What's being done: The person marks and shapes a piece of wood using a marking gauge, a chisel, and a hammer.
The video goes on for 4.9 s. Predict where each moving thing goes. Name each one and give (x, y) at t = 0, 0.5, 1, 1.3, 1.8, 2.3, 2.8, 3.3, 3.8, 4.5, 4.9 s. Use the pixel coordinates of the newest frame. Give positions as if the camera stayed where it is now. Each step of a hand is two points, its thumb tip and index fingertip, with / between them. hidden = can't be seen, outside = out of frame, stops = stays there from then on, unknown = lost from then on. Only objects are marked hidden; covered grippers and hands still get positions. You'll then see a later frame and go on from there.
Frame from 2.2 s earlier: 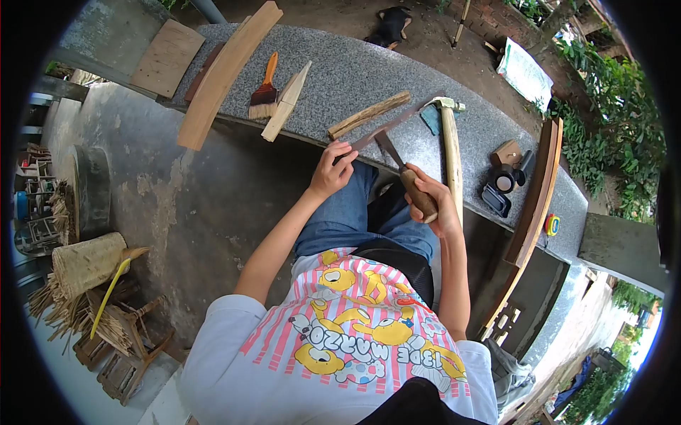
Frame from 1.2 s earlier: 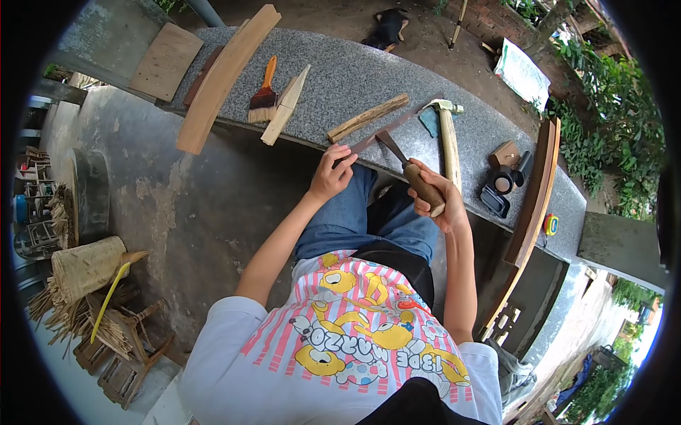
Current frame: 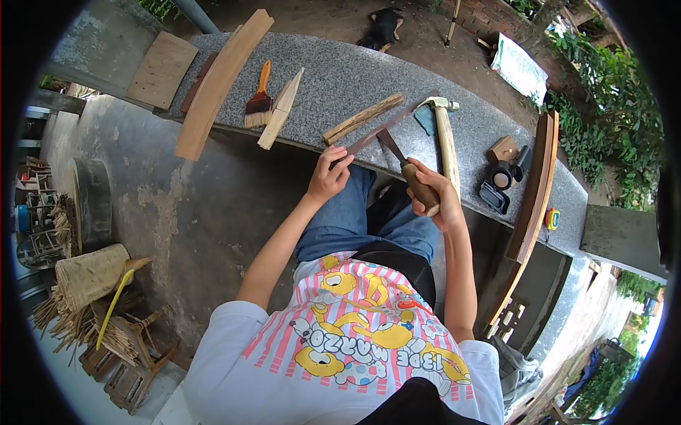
chisel with wooden handle: (409, 169) (408, 170) (404, 173) (403, 175) (396, 176) (395, 177) (420, 183) (470, 222) (485, 228) (460, 206) (468, 208)
paintbrush with orange handle: (261, 98) (261, 98) (261, 98) (261, 98) (261, 98) (261, 98) (261, 98) (261, 98) (265, 91) (375, 127) (380, 114)
right hand: (421, 170)/(407, 158) (411, 190)/(408, 167) (413, 196)/(408, 170) (407, 193)/(404, 169) (402, 194)/(398, 172) (401, 194)/(397, 171) (421, 200)/(423, 182) (481, 241)/(458, 212) (492, 246)/(474, 218) (460, 223)/(472, 205) (467, 223)/(478, 206)

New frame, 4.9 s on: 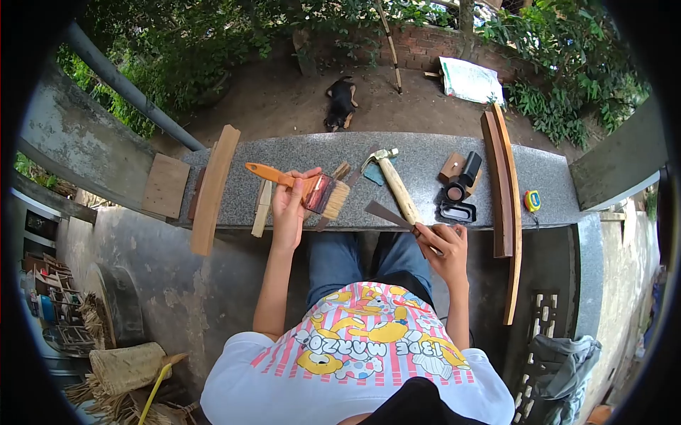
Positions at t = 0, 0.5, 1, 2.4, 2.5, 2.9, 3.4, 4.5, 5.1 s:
chisel with wooden handle: (413, 228) (407, 229) (401, 229) (396, 246) (399, 247) (404, 241) (397, 242) (388, 256) (392, 253)
paintbrush with orange handle: (305, 188) (322, 195) (321, 197) (309, 195) (304, 197) (261, 196) (246, 188) stops
left hand: (295, 179)/(301, 175) (320, 190)/(326, 186) (324, 193)/(329, 188) (306, 191)/(309, 185) (298, 191)/(304, 186) (260, 190)/(261, 184) (249, 185)/(234, 185) (340, 251)/(327, 223) (335, 236)/(337, 235)
right hand: (420, 241)/(418, 223) (418, 242)/(412, 224) (407, 244)/(404, 222) (412, 250)/(392, 252) (412, 252)/(394, 252) (409, 247)/(404, 240) (401, 257)/(400, 242) (396, 265)/(394, 252) (405, 261)/(395, 250)

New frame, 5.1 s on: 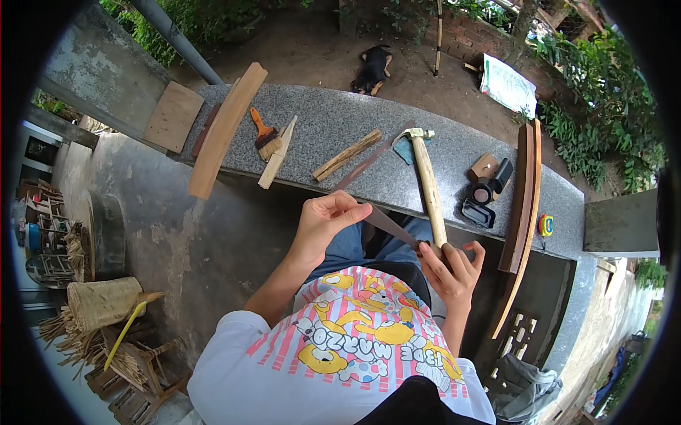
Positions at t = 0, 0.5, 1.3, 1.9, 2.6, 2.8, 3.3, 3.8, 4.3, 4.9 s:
chisel with wooden handle: (417, 244) (434, 243) (416, 245) (442, 242) (395, 224) (385, 225) (381, 220) stops
rough brown wood stick: (347, 155) (347, 155) (347, 155) (350, 152) (353, 171) (353, 170) (351, 180) (351, 172) (353, 182) (347, 185)
left hand: (364, 213)/(366, 212) (369, 207)/(369, 208) (360, 211)/(363, 218) (348, 162)/(337, 152) (338, 173)/(359, 173) (362, 182)/(362, 174) (364, 185)/(362, 187) (361, 179)/(361, 178) (374, 197)/(368, 186) (371, 207)/(360, 187)
right hand: (426, 256)/(423, 243) (441, 252)/(441, 239) (424, 256)/(422, 242) (445, 258)/(454, 241) (395, 251)/(399, 216) (383, 257)/(391, 219) (382, 251)/(385, 218) (382, 254)/(385, 222) stops

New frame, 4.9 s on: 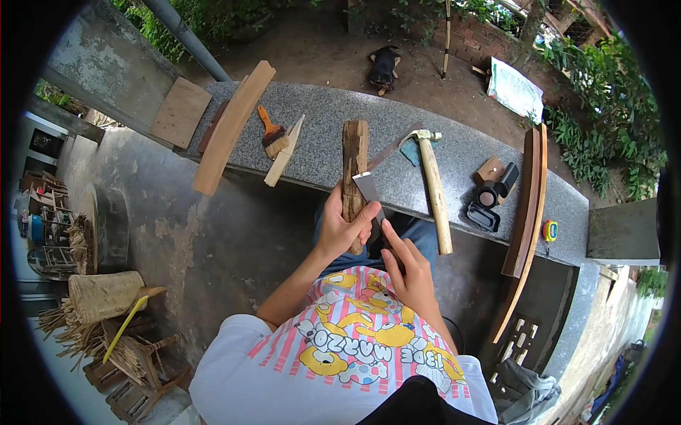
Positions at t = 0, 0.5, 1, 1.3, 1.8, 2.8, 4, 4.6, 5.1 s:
chisel with wooden handle: (382, 219) (382, 213) (377, 218) (380, 215) (413, 221) (425, 253) (412, 161) (414, 159) (408, 162)
rough brown wood stick: (354, 185) (357, 188) (349, 185) (354, 190) (356, 183) (380, 203) (380, 172) (376, 165) (381, 166)
left hand: (377, 207)/(367, 186) (371, 194)/(368, 200) (371, 206)/(363, 187) (376, 201)/(366, 196) (362, 186)/(355, 173) (397, 224)/(385, 194) (383, 138)/(387, 150) stops
right hand: (383, 254)/(386, 224) (382, 248)/(388, 216) (378, 254)/(380, 223) (382, 250)/(384, 219) (416, 232)/(413, 211) (407, 264)/(420, 238) (415, 142)/(406, 145) (426, 139)/(415, 133) (415, 144)/(409, 142)

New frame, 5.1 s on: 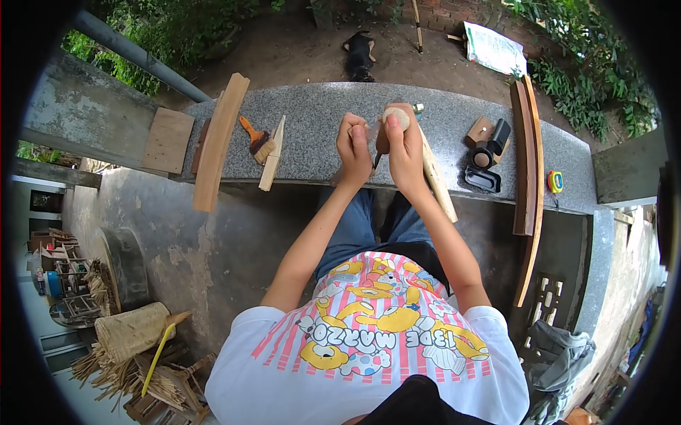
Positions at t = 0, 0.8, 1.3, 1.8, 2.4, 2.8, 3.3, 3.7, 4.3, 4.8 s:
chisel with wooden handle: (385, 137) (388, 142) (397, 142) (403, 138) (395, 125) (390, 125) (373, 133) (385, 120) (386, 123) (380, 128)
right hand: (387, 117)/(383, 117) (392, 129)/(386, 125) (408, 126)/(399, 119) (421, 117)/(406, 113) (414, 96)/(398, 99) (402, 96)/(386, 101) (364, 104)/(367, 110) (395, 89)/(387, 99) (390, 93)/(386, 99) (384, 102)/(380, 107)

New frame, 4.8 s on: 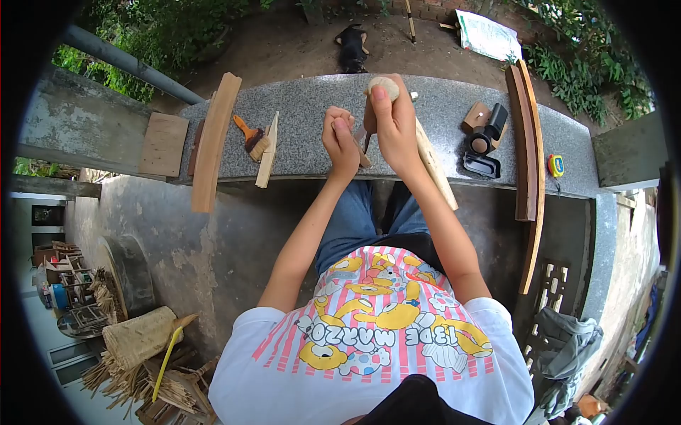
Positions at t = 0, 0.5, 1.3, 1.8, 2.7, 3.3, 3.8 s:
chisel with wooden handle: (371, 116) (381, 113) (369, 113) (368, 115) (386, 126) (427, 179) (368, 215)
rough brown wood stick: (358, 148) (355, 145) (356, 146) (354, 147) (348, 147) (349, 183) (348, 183)
left hand: (340, 116)/(349, 125) (356, 114)/(349, 121) (350, 113)/(350, 121) (350, 116)/(349, 124) (343, 121)/(342, 128) (370, 204)/(351, 201) (357, 200)/(349, 204)
right hand: (373, 89)/(370, 95) (382, 86)/(377, 87) (360, 84)/(362, 88) (361, 87)/(362, 91) (391, 104)/(385, 104) (445, 181)/(415, 183) (365, 265)/(364, 248)

